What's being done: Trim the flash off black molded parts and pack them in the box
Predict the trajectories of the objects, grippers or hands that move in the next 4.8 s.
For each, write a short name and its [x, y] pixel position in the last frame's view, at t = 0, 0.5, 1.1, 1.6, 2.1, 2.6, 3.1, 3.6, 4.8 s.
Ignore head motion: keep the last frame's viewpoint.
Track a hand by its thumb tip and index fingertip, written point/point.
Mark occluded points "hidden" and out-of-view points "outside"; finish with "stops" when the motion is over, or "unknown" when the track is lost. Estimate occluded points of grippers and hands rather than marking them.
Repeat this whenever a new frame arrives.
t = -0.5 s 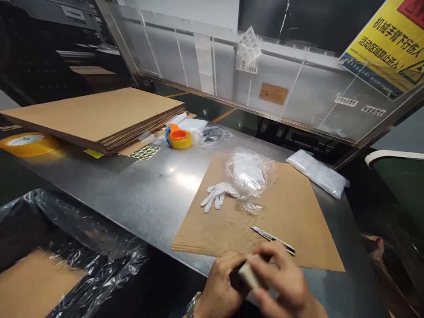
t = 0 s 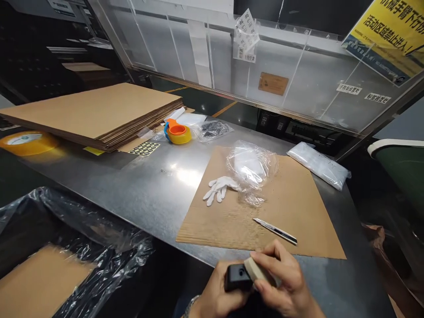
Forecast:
black molded plastic shell: [239, 277] [231, 274] [237, 275] [233, 271] [229, 269] [229, 259] [244, 269] [245, 301] [234, 298]
beige wedge-shaped rubbing block: [256, 273] [245, 289] [237, 273] [230, 297] [242, 293] [296, 228] [301, 225] stops
left hand: [256, 292]/[260, 281] [230, 240]/[244, 233] [221, 247]/[244, 241] [219, 240]/[241, 240] [222, 238]/[241, 258] [235, 280]/[240, 237] [246, 286]/[239, 239] [240, 286]/[256, 277] [228, 257]/[245, 252]
right hand: [257, 285]/[247, 255] [249, 294]/[248, 267] [246, 276]/[242, 253] [229, 308]/[220, 284] [245, 305]/[238, 279] [293, 231]/[296, 221] [246, 280]/[250, 251] [253, 283]/[249, 266] [257, 256]/[260, 259]

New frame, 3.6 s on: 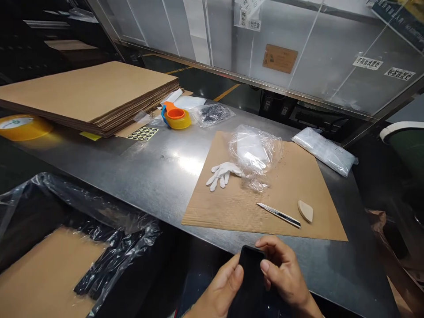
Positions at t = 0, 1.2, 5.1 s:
black molded plastic shell: [251, 278] [241, 271] [181, 249]
left hand: [247, 267]/[262, 258] [234, 239]/[250, 236] [152, 250]/[155, 221]
right hand: [260, 264]/[255, 248] [263, 239]/[265, 242] unknown

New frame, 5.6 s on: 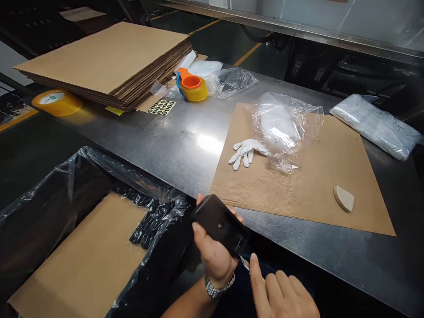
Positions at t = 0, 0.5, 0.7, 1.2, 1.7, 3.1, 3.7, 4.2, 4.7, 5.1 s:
black molded plastic shell: [221, 225] [229, 222] [232, 223] [234, 225] [235, 228] [238, 228] [241, 228] [242, 228] [243, 226] [244, 224]
silver utility knife: [247, 266] [266, 254] [265, 260] [267, 262] [268, 263] [269, 262] [269, 259] [269, 258] [272, 262] [289, 279]
left hand: [195, 219]/[198, 194] [210, 204]/[233, 201] [216, 203]/[238, 206] [216, 205]/[227, 189] [218, 207]/[226, 188] [222, 206]/[231, 191] [227, 203]/[237, 191] [229, 204]/[238, 191] unknown
right hand: [266, 274]/[255, 257] [283, 269]/[265, 244] [275, 269]/[267, 245] [274, 269]/[269, 247] [280, 270]/[271, 251] [280, 267]/[271, 248] [280, 264]/[280, 269] [279, 264]/[283, 273] [270, 261]/[275, 284] [278, 254]/[269, 270]

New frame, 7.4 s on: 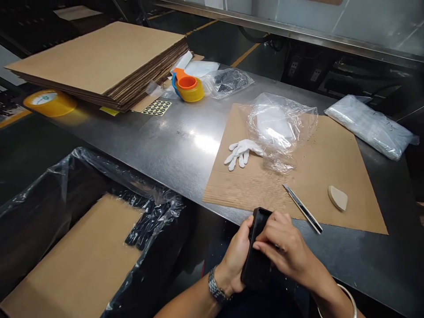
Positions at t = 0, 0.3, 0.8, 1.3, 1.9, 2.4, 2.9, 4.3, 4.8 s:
black molded plastic shell: [256, 249] [259, 254] [260, 261] [254, 249] [256, 250] [250, 233] [270, 217] [273, 222] [273, 204]
left hand: [256, 216]/[268, 228] [254, 220]/[277, 253] [257, 224]/[278, 260] [248, 219]/[260, 214] [249, 218]/[267, 222] [243, 207]/[266, 228] [264, 208]/[268, 192] [260, 228]/[264, 216] [250, 209]/[254, 202]
right hand: [255, 243]/[259, 249] [264, 220]/[259, 213] [273, 210]/[267, 218] [257, 260]/[254, 227] [266, 222]/[267, 241] [269, 251]/[255, 213] [270, 195]/[271, 185] [273, 203]/[283, 192] [266, 184]/[274, 180]

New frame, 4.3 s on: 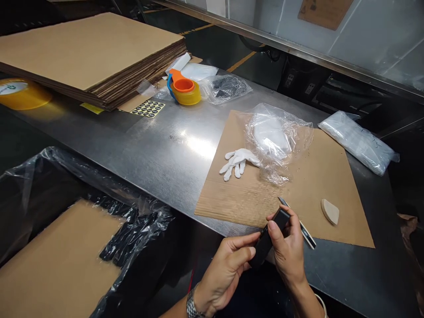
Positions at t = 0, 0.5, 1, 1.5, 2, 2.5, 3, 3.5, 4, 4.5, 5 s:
black molded plastic shell: [268, 238] [268, 217] [265, 208] stops
small clear plastic bag: hidden hidden hidden hidden [280, 153] [286, 171] [280, 180] [279, 189] [266, 190] [230, 197] [239, 202]
left hand: [257, 248]/[260, 233] [247, 227]/[250, 217] unknown
right hand: [270, 221]/[280, 207] [262, 197]/[270, 193] [277, 151]/[280, 151] [274, 149]/[275, 146] [279, 153]/[281, 156] [298, 171]/[288, 170] [299, 181]/[286, 185] [270, 201]/[287, 206] [270, 207]/[272, 216] [275, 223]/[275, 219] [275, 222]/[272, 230]

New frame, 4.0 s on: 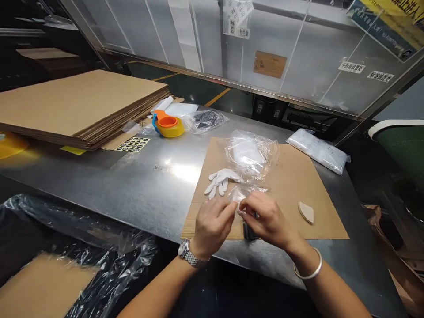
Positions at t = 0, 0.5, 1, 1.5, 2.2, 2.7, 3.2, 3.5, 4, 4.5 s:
black molded plastic shell: [250, 230] [250, 230] [249, 222] [243, 234] [235, 237] [230, 238] [229, 240] [231, 243] [233, 244] [239, 245]
small clear plastic bag: [240, 198] [215, 214] [224, 217] [223, 216] [223, 227] [215, 229] [214, 231] [216, 231] [220, 231] [232, 237]
left hand: [231, 208]/[238, 204] [213, 226]/[220, 221] [219, 225]/[229, 214] [220, 225]/[227, 215] [225, 218]/[247, 225] [215, 222]/[239, 224] [213, 224]/[238, 228] [218, 223]/[241, 231] [220, 225]/[244, 233] [233, 226]/[244, 236]
right hand: [243, 211]/[245, 218] [259, 231]/[259, 229] [257, 229]/[256, 238] [257, 243]/[251, 241] [244, 250]/[241, 255] [237, 267]/[232, 264] [237, 271]/[230, 275] [239, 285]/[236, 290] [238, 275]/[232, 277] [232, 277]/[239, 278]

